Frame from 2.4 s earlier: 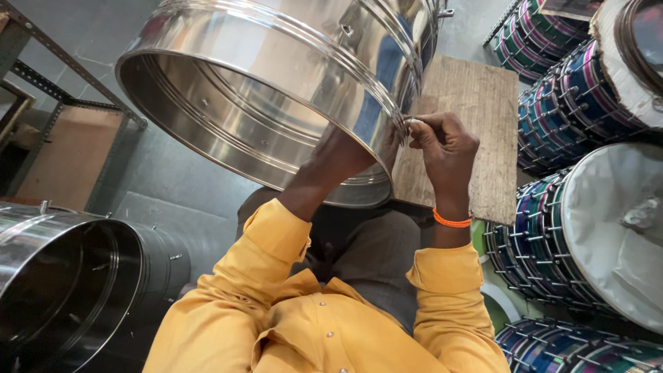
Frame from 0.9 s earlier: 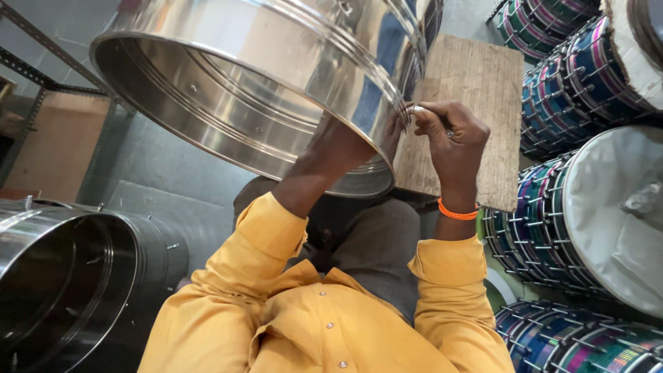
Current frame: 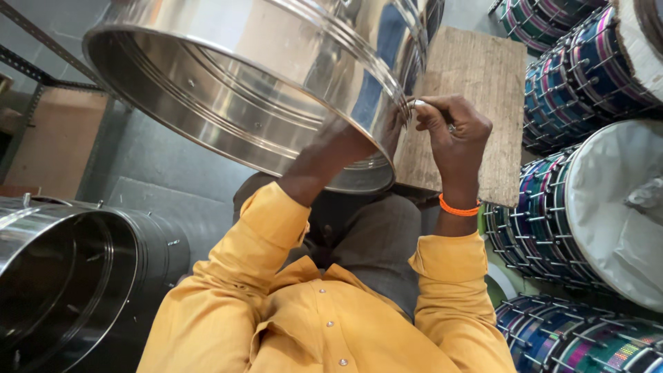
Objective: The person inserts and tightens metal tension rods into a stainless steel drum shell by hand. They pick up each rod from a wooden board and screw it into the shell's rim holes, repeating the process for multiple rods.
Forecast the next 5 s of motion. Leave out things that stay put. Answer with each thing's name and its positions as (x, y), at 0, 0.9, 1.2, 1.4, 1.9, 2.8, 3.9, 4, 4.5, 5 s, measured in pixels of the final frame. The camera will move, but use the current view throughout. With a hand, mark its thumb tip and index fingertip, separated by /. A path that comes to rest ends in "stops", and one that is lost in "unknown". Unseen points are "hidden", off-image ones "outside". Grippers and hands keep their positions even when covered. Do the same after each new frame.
stainless steel drum shell: (261, 81) (263, 75) (259, 72) (268, 71) (278, 69) (270, 74) (264, 64) (266, 66) (277, 63) (278, 64)
small chrome tension rod lug: (413, 104) (420, 104) (414, 110) (423, 106) (431, 105) (427, 107) (436, 111) (433, 112) (446, 114) (434, 112)
left hand: (398, 114)/(402, 98) (388, 103)/(391, 85) (395, 101)/(397, 80) (405, 110)/(404, 90) (409, 105)/(412, 91) (409, 106)/(408, 87) (394, 106)/(404, 92) (397, 109)/(405, 94) (400, 112)/(404, 93) (402, 112)/(406, 91)
right hand: (418, 104)/(423, 103) (428, 98)/(423, 114) (416, 120)/(421, 106) (433, 104)/(429, 105) (442, 103)/(439, 100) (433, 110)/(433, 103) (441, 116)/(446, 107) (436, 112)/(442, 111) (448, 122)/(458, 108) (444, 113)/(447, 124)

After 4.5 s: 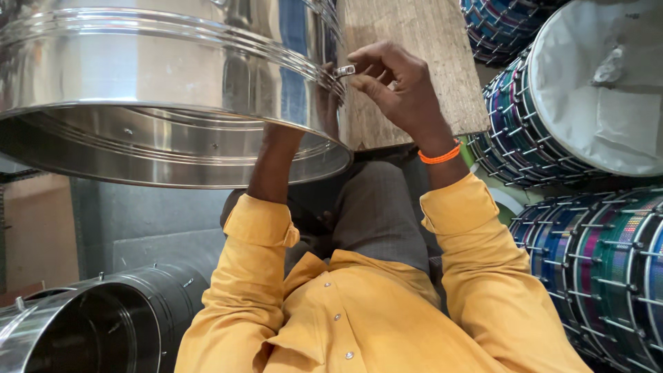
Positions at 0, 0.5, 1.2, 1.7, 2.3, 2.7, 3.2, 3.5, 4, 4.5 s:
stainless steel drum shell: (176, 88) (177, 88) (176, 87) (172, 84) (178, 83) (197, 84) (204, 74) (223, 66) (214, 78) (188, 62)
small chrome tension rod lug: (345, 70) (341, 71) (341, 69) (344, 69) (346, 66) (346, 61) (325, 59) (334, 55) (314, 55) (244, 11)
left hand: (319, 82)/(316, 61) (321, 82)/(317, 59) (325, 81)/(319, 59) (324, 87)/(327, 64) (325, 99)/(325, 83) (356, 169)/(337, 140) (339, 167)/(326, 169) (362, 161)/(349, 168) (361, 155)/(348, 166) (347, 142)/(338, 135)
right hand: (351, 77)/(355, 59) (350, 68)/(360, 78) (346, 55)/(357, 81) (349, 72)/(350, 56) (357, 68)/(354, 62) (424, 96)/(423, 91) (431, 98)/(440, 81) (423, 92)/(426, 85) (420, 82)/(423, 66) (421, 87)/(425, 82)

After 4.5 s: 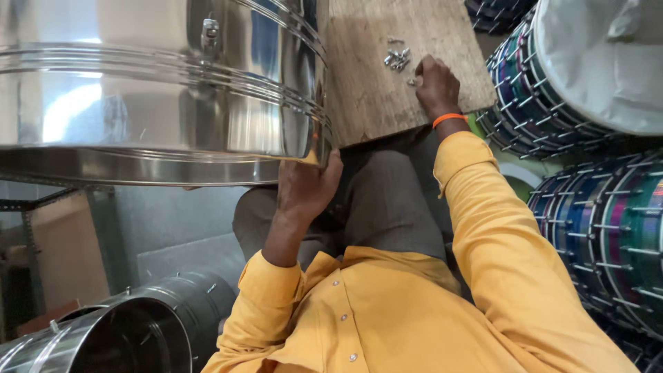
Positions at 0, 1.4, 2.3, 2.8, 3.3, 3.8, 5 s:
stainless steel drum shell: (164, 91) (139, 103) (139, 103) (139, 103) (139, 103) (139, 103) (147, 72)
small chrome tension rod lug: (210, 33) hidden (137, 14) (137, 14) (137, 14) (137, 14) (154, 15)
small chrome tension rod lug: (412, 82) (320, 188) (308, 218) (323, 215) (330, 214) (345, 170) (310, 84)
left hand: (337, 152)/(327, 144) (301, 210)/(299, 197) (300, 225)/(301, 217) (315, 223)/(314, 218) (316, 221)/(318, 220) (294, 214)/(295, 208) (272, 108)/(266, 90)
right hand: (418, 76)/(420, 71) (330, 197)/(316, 183) (307, 227)/(309, 218) (334, 215)/(330, 211) (332, 221)/(327, 213) (360, 172)/(354, 161) (318, 90)/(315, 75)

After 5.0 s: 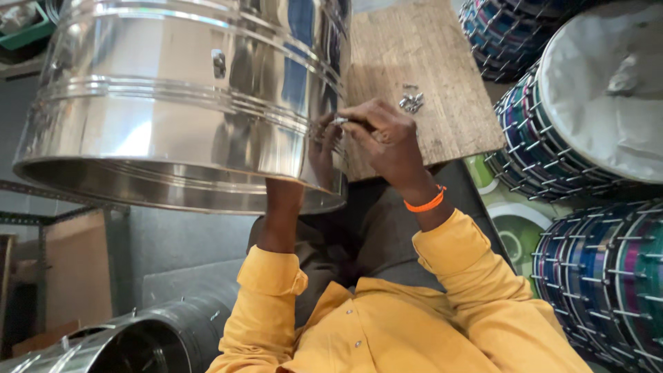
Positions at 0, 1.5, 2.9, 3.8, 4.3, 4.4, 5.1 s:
stainless steel drum shell: (192, 106) (182, 124) (176, 147) (173, 150) (183, 137) (187, 137) (190, 131)
small chrome tension rod lug: (219, 63) (202, 76) (198, 82) (208, 84) (215, 85) (217, 86) (223, 77)
left hand: (301, 140)/(295, 124) (328, 135)/(326, 120) (328, 139)/(326, 121) stops
right hand: (347, 127)/(345, 113) (339, 131)/(334, 119) (338, 132)/(335, 123) (341, 131)/(338, 121) (345, 129)/(344, 118) stops

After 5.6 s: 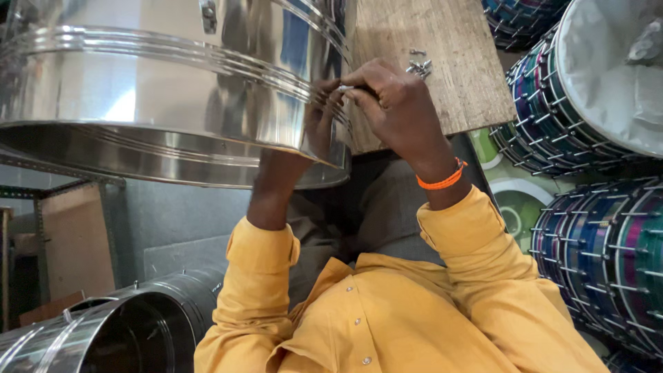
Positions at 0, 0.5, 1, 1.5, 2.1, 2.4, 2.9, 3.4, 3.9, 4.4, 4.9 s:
stainless steel drum shell: (178, 91) (178, 91) (178, 92) (178, 92) (177, 91) (178, 89) (178, 89) (174, 95) (183, 99) (180, 108) (182, 82)
small chrome tension rod lug: (346, 88) (346, 90) (345, 91) (343, 93) (345, 88) (343, 89) (344, 88) (342, 93) (346, 80) (313, 76) (208, 30)
left hand: (337, 99)/(335, 84) (336, 101)/(335, 87) (331, 105)/(330, 93) (333, 93)/(340, 87) (333, 94)/(335, 85) (330, 80)/(339, 75) (329, 108)/(332, 85) (333, 97)/(335, 87) (365, 188)/(345, 159) (343, 169)/(329, 182) (317, 146)/(302, 128)
right hand: (349, 93)/(348, 82) (349, 95)/(350, 84) (348, 94)/(347, 83) (347, 89)/(345, 82) (341, 94)/(356, 84) (347, 79)/(358, 94) (351, 93)/(351, 79) (343, 99)/(354, 84) (374, 147)/(371, 136) (369, 177)/(369, 173) (365, 201)/(365, 197)

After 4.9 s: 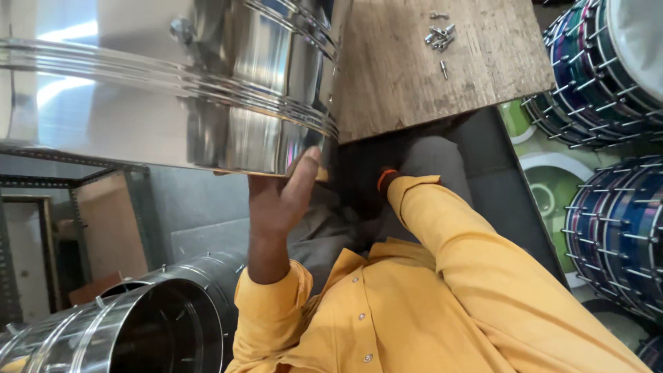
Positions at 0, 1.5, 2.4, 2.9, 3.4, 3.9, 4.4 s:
stainless steel drum shell: (171, 83) (191, 97) stops
small chrome tension rod lug: (182, 31) hidden (127, 9) (127, 9) hidden hidden hidden
small chrome tension rod lug: hidden hidden (445, 46) (437, 54) (356, 190) (354, 200) (348, 203)
left hand: (312, 151)/(295, 131) (326, 190)/(316, 198) (361, 200)/(361, 197) (354, 210)/(353, 203) (350, 208)/(351, 196) (344, 209)/(343, 202) (346, 209)/(343, 203)
right hand: (376, 190)/(376, 185) (460, 80)/(454, 74) (446, 54)/(450, 40) (441, 60)/(438, 42) (356, 192)/(356, 186) (359, 201)/(357, 199) (355, 199)/(352, 198)

